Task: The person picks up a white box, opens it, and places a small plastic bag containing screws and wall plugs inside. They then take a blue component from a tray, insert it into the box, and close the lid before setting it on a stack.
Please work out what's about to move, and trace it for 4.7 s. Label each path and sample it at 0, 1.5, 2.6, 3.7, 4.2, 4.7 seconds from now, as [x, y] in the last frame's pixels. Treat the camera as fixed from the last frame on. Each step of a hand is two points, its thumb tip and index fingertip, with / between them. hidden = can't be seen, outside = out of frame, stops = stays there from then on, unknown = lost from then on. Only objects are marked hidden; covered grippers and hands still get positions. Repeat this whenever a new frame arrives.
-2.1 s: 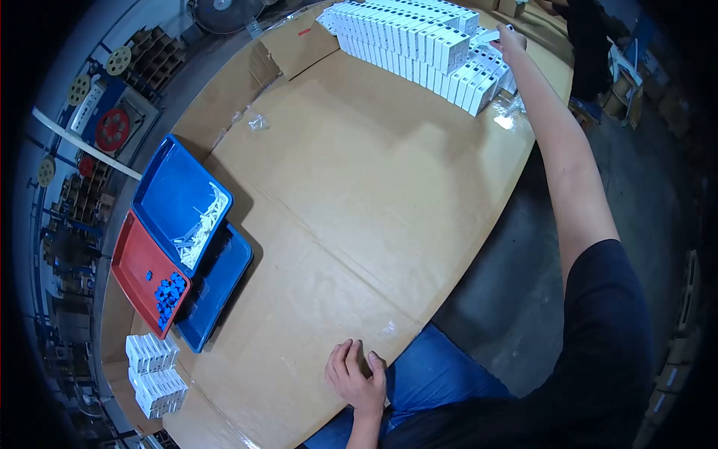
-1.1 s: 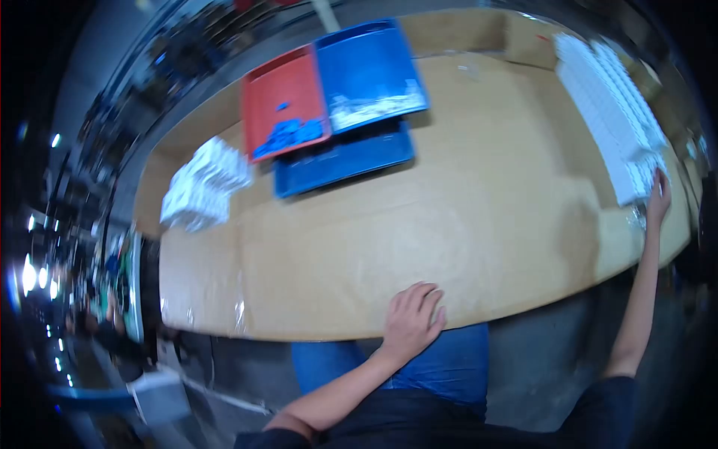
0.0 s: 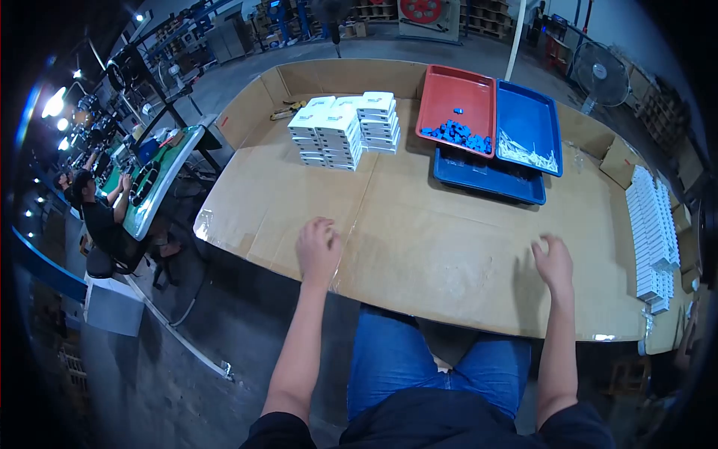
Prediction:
white plastic box with logo: [376, 102] [378, 84] [517, 280] [497, 295] [492, 297] [490, 296]
left hand: [337, 235]/[332, 226] [327, 230]/[312, 225] [535, 301]/[526, 250] [506, 283]/[509, 291] [498, 286]/[502, 294] [495, 286]/[500, 294]
right hand: [537, 245]/[544, 239] [371, 89]/[390, 76] [507, 306]/[540, 279] [508, 317]/[511, 275] [509, 317]/[507, 280] [508, 315]/[504, 280]

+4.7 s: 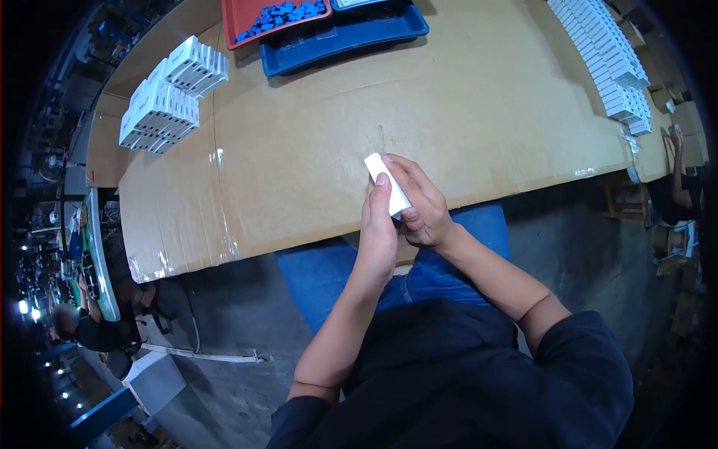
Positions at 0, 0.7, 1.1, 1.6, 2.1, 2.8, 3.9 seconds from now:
white plastic box with logo: [386, 184] [357, 179] [352, 185] [355, 190] [354, 193] [362, 225] [377, 291]
flat white square lid: hidden hidden [365, 188] [365, 188] [365, 187] [375, 219] [393, 278]
left hand: [375, 175]/[400, 175] [363, 177]/[338, 146] [347, 187]/[335, 150] [356, 200]/[337, 155] [357, 206]/[340, 158] [393, 268]/[339, 178] [377, 347]/[351, 237]
right hand: [405, 214]/[386, 160] [376, 198]/[364, 166] [374, 210]/[363, 170] [379, 212]/[367, 175] [384, 214]/[370, 178] [370, 235]/[366, 191] [394, 300]/[375, 244]

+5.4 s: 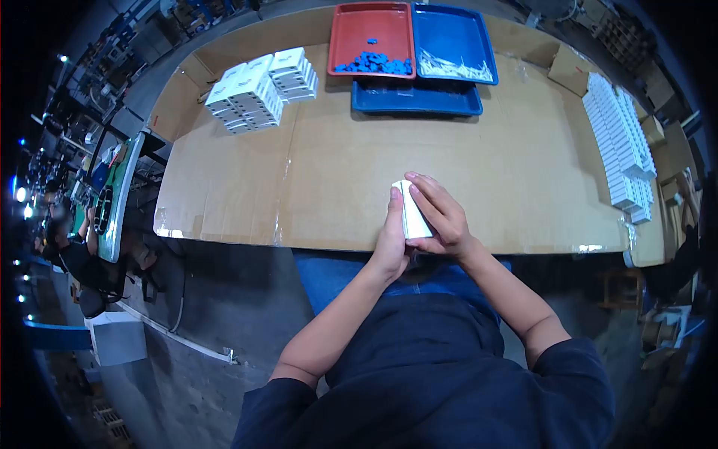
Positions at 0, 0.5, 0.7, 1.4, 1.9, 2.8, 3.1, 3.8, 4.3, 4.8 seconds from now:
white plastic box with logo: [401, 207] [430, 188] [417, 184] [420, 174] [417, 176] [426, 158] [429, 144] [421, 141] [399, 152] [397, 169]
flat white square lid: [415, 213] [438, 187] [430, 188] [430, 178] [427, 180] [438, 163] [439, 149] [444, 131] [437, 152] [437, 157]
left hand: [390, 189]/[422, 188] [419, 196]/[413, 179] [400, 190]/[414, 192] [407, 181]/[420, 190] [404, 184]/[417, 193] [405, 160]/[407, 149] [409, 154]/[408, 139] [392, 149]/[401, 132] [375, 151]/[384, 142] [393, 216]/[397, 192]
right hand: [403, 242]/[411, 186] [452, 189]/[431, 175] [429, 221]/[426, 188] [427, 209]/[427, 184] [426, 209]/[425, 188] [421, 191]/[424, 164] [420, 186]/[425, 158] [441, 170]/[434, 150] [441, 161]/[441, 148] [446, 204]/[446, 197]

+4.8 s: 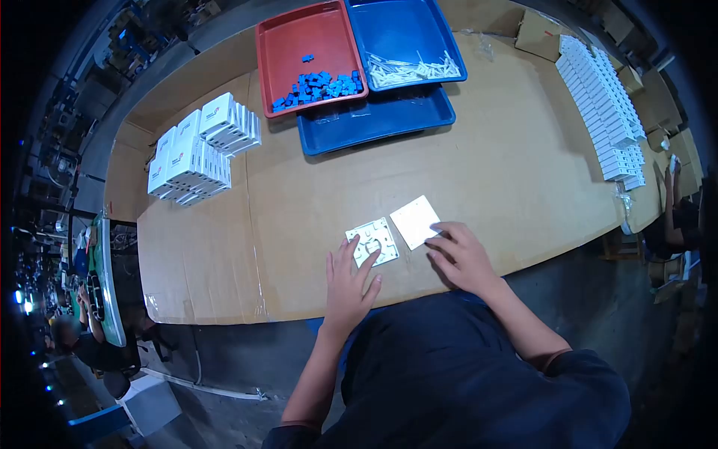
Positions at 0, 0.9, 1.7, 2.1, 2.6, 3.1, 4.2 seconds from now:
white plastic box with logo: [372, 242] [367, 219] stops
flat white square lid: [416, 221] [407, 202] stops
small clear plastic bag: hidden hidden [425, 112] [392, 209] [398, 227] [397, 235] [403, 238]
left hand: [379, 277]/[378, 251] [384, 251]/[371, 225] [378, 249]/[365, 224] [386, 231]/[387, 220] [382, 219]/[392, 211] [400, 232]/[390, 226] [399, 233]/[407, 228]
right hand: [434, 255]/[433, 244] [402, 115]/[422, 112] [441, 113]/[435, 107] [413, 202]/[404, 202] [419, 226]/[411, 217] [417, 241]/[409, 231] [400, 260]/[396, 252]

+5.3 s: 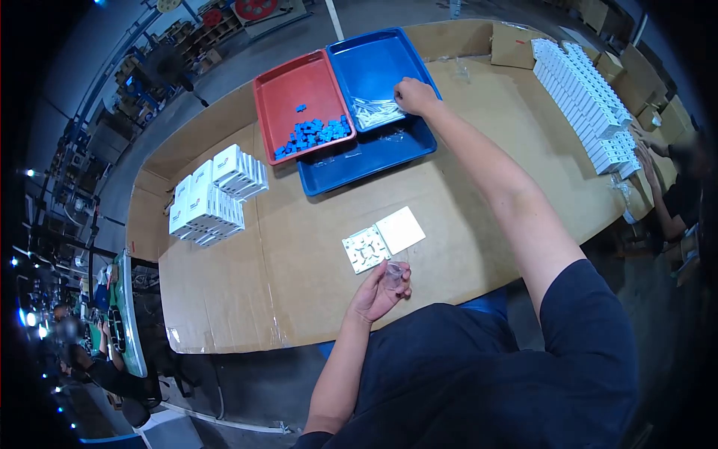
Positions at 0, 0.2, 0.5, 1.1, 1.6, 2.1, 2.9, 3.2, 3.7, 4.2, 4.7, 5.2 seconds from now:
small clear plastic bag: [394, 275] [392, 271] [393, 271] [393, 272] [387, 250] [388, 259] [389, 264] [389, 262] [387, 271] [382, 270] [386, 257] [388, 262]
small metal screw: hidden hidden hidden [372, 98] [406, 214] [386, 251] [390, 268] [392, 274] [391, 284] [387, 283] [395, 268] [395, 272]
white wall plug: hidden hidden hidden hidden hidden hidden hidden hidden hidden [387, 92] [425, 190] [411, 225]
left hand: [380, 260]/[405, 266] [379, 258]/[404, 262] [381, 258]/[407, 261] [378, 257]/[406, 254] [364, 236]/[395, 230] [371, 244]/[395, 242] [370, 247]/[396, 242] [369, 250]/[397, 245] [369, 259]/[398, 252] [362, 260]/[393, 252] [363, 242]/[396, 235] [368, 245]/[396, 237]
right hand: [401, 96]/[398, 95] [396, 97]/[394, 97] [381, 107]/[379, 106] [373, 90]/[372, 93] [413, 216]/[409, 207] [393, 250]/[386, 246] [379, 254]/[385, 260] [386, 208]/[384, 211] [395, 109]/[389, 103] [387, 98]/[383, 94] [428, 192]/[425, 190] [410, 223]/[406, 216]

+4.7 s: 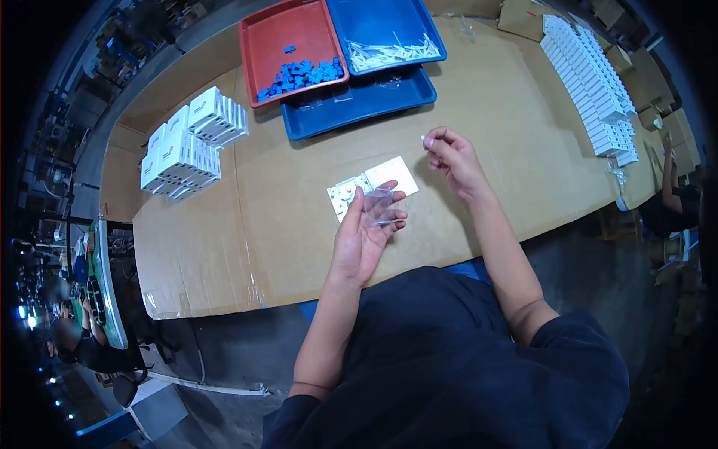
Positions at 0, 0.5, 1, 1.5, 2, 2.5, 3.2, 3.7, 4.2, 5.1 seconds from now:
small clear plastic bag: [379, 208] [381, 213] [379, 220] [388, 232] [388, 236] [385, 235] [375, 239] [369, 235] [370, 201] [388, 211]
small metal screw: [388, 221] [390, 225] [382, 237] hidden hidden hidden hidden hidden hidden hidden
white wall plug: [424, 139] [411, 173] [374, 203] [387, 239] [387, 244] [384, 248] [374, 252] [370, 247] [373, 213] [386, 222]
small metal screw: hidden hidden hidden hidden hidden hidden hidden [364, 33] [400, 158] [388, 193]
left hand: [355, 190]/[392, 184] [360, 193]/[391, 186] [356, 205]/[389, 200] [369, 213]/[397, 211] [371, 216]/[396, 210] [365, 221]/[396, 218] [359, 226]/[387, 223] [350, 220]/[381, 217] [344, 184]/[381, 173] [369, 192]/[396, 190]
right hand: [427, 142]/[424, 139] [410, 171]/[405, 164] [385, 206]/[380, 199] [393, 224]/[392, 227] [378, 224]/[382, 231] [384, 115]/[384, 117] [374, 57]/[366, 58] [364, 30]/[363, 32] [404, 158]/[395, 153] [395, 192]/[389, 191]

